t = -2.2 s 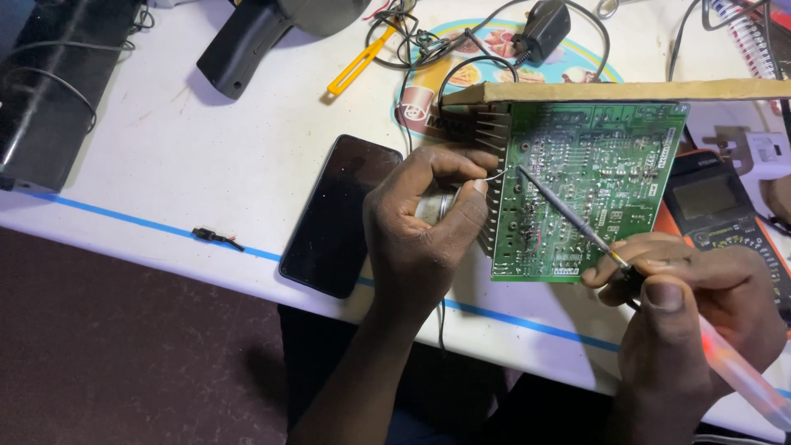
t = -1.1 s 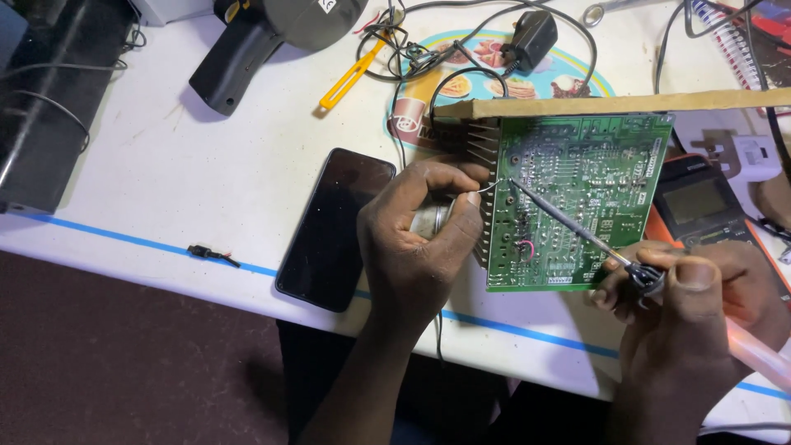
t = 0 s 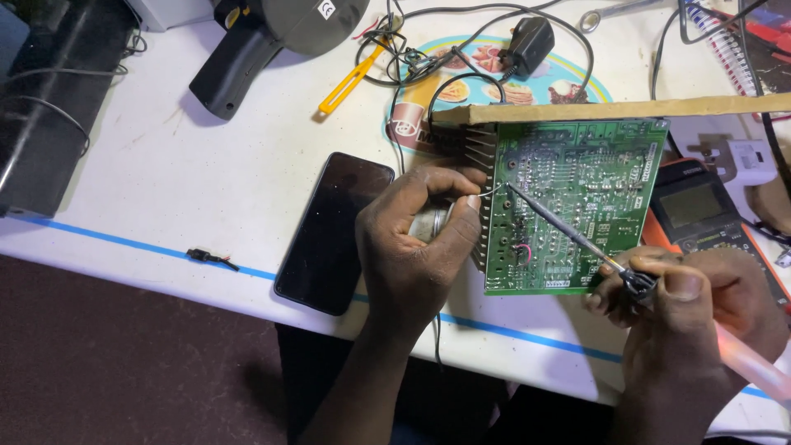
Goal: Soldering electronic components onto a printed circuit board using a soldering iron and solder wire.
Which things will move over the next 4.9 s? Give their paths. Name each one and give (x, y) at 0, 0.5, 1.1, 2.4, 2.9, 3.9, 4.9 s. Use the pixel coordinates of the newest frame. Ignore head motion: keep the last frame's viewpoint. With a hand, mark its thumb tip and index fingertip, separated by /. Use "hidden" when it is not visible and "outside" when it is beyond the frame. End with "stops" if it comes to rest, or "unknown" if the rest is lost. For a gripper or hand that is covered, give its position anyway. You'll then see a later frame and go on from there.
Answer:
soldering iron with translucent orange handle: (655, 294) (659, 298) (660, 293) (651, 302) (652, 300) (654, 301) (638, 310)
right hand: (676, 271)/(650, 270) (665, 281)/(653, 267) (677, 273)/(667, 271) (667, 275)/(649, 280) (665, 274)/(650, 275) (664, 275)/(649, 277) (632, 289)/(637, 282)

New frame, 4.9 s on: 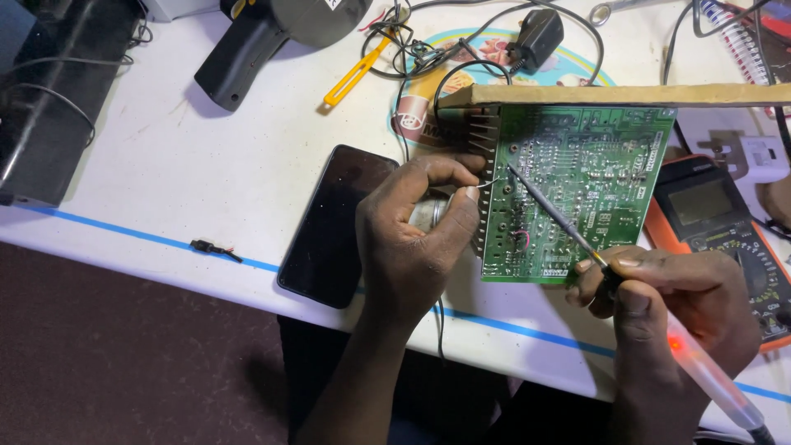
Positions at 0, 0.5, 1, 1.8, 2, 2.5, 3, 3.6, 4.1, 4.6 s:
soldering iron with translucent orange handle: (638, 304) (674, 296) (646, 298) (648, 298) (646, 297) (646, 296) (645, 302) (645, 302) (641, 307) (655, 298)
small spool of solder wire: (428, 214) (428, 213) (426, 214) (422, 215) (415, 212) (419, 211) (408, 204) (397, 204) stops
left hand: (468, 194)/(476, 189) (468, 196)/(476, 190) (466, 197)/(474, 191) (463, 194)/(472, 189) (453, 187)/(460, 183) (460, 191)/(464, 188) (446, 185)/(450, 180) (433, 186)/(436, 174) (436, 185)/(440, 174) (436, 187)/(444, 179)
right hand: (632, 282)/(638, 276) (700, 288)/(676, 283) (660, 271)/(648, 263) (663, 277)/(652, 261) (659, 272)/(649, 263) (655, 274)/(646, 264) (650, 279)/(635, 266) (651, 273)/(630, 262) (643, 278)/(616, 276) (670, 270)/(646, 263)

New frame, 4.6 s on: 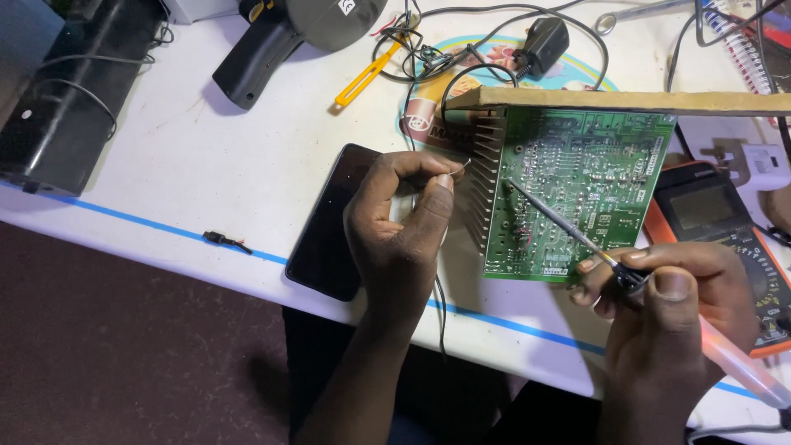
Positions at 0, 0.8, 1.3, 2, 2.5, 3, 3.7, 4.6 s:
soldering iron with translucent orange handle: (651, 297) (642, 296) (639, 305) (617, 315) (630, 305) (637, 305) (662, 296) (648, 300)
small spool of solder wire: (407, 201) (437, 219) (436, 221) (435, 219) (435, 218) (433, 218) (450, 220) (462, 217)
left hand: (440, 184)/(448, 177) (470, 198)/(480, 193) (470, 200)/(480, 196) (471, 201)/(484, 195) (469, 200)/(482, 194) (469, 196)/(482, 193) (476, 193)/(486, 186) (482, 189)/(488, 181)
right hand: (666, 269)/(644, 263) (655, 274)/(648, 264) (642, 280)/(642, 271) (599, 300)/(617, 293) (631, 286)/(637, 277) (641, 286)/(647, 275) (680, 283)/(665, 268) (663, 283)/(649, 268)

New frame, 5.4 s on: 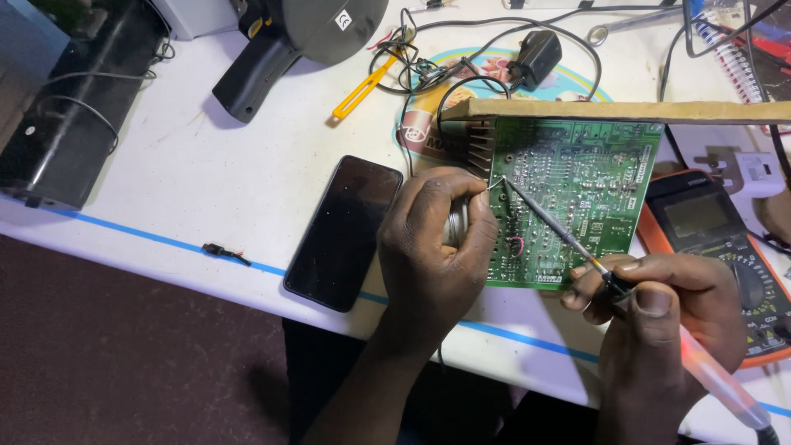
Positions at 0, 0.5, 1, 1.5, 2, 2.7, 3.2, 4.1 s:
soldering iron with translucent orange handle: (637, 303) (618, 311) (621, 309) (636, 300) (628, 304) (673, 312) (713, 344) (710, 314)
small spool of solder wire: (455, 224) (453, 224) (435, 224) (434, 223) (433, 223) (416, 204) (452, 233) hidden
left hand: (474, 196)/(479, 187) (473, 197)/(478, 190) (465, 197)/(473, 191) (465, 197)/(473, 191) (467, 199)/(475, 192) (450, 182)/(450, 177) (477, 209)/(517, 187) (460, 204)/(497, 182)
right hand: (648, 285)/(640, 273) (618, 288)/(624, 280) (629, 286)/(623, 276) (649, 282)/(642, 271) (635, 284)/(628, 272) (687, 289)/(660, 280) (730, 313)/(697, 312) (752, 301)/(714, 305)

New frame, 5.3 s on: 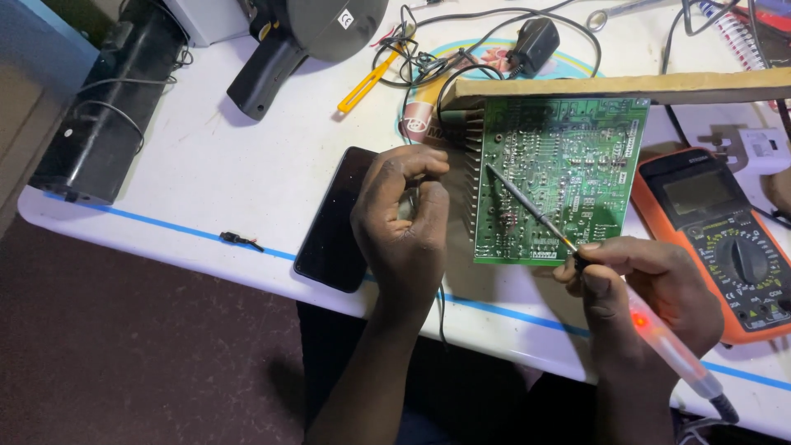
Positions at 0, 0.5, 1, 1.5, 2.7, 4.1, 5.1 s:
soldering iron with translucent orange handle: (606, 284) (615, 281) (614, 278) (613, 277) (656, 273) (680, 260) (665, 282)
right hand: (594, 266)/(596, 251) (608, 260)/(598, 247) (612, 257)/(599, 245) (603, 257)/(599, 243) (679, 259)/(654, 256) (705, 254)/(691, 250) (683, 268)/(665, 266)

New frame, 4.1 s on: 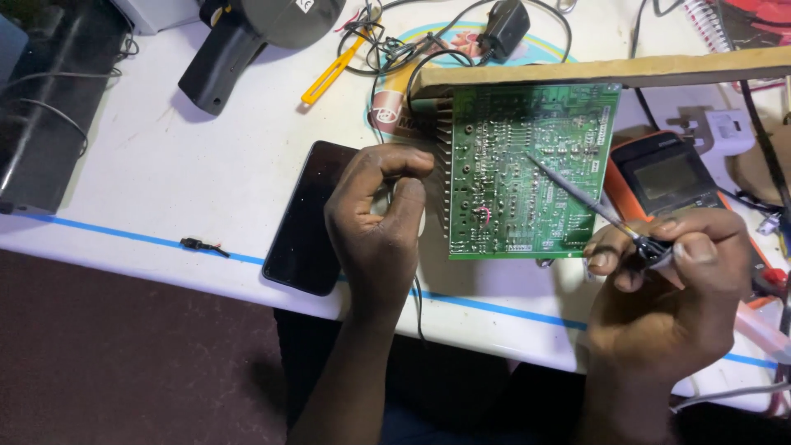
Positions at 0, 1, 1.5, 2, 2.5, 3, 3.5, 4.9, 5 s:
soldering iron with translucent orange handle: (659, 255) (645, 278) (641, 275) (644, 277) (644, 267) (642, 272) (637, 270) (659, 262) (675, 248)
right hand: (684, 249)/(670, 243) (663, 264)/(644, 261) (666, 263)/(651, 260) (664, 265)/(648, 258) (657, 250)/(643, 249) (654, 256)/(641, 254) (651, 245)/(640, 242) (684, 243)/(660, 241) (714, 237)/(688, 232)

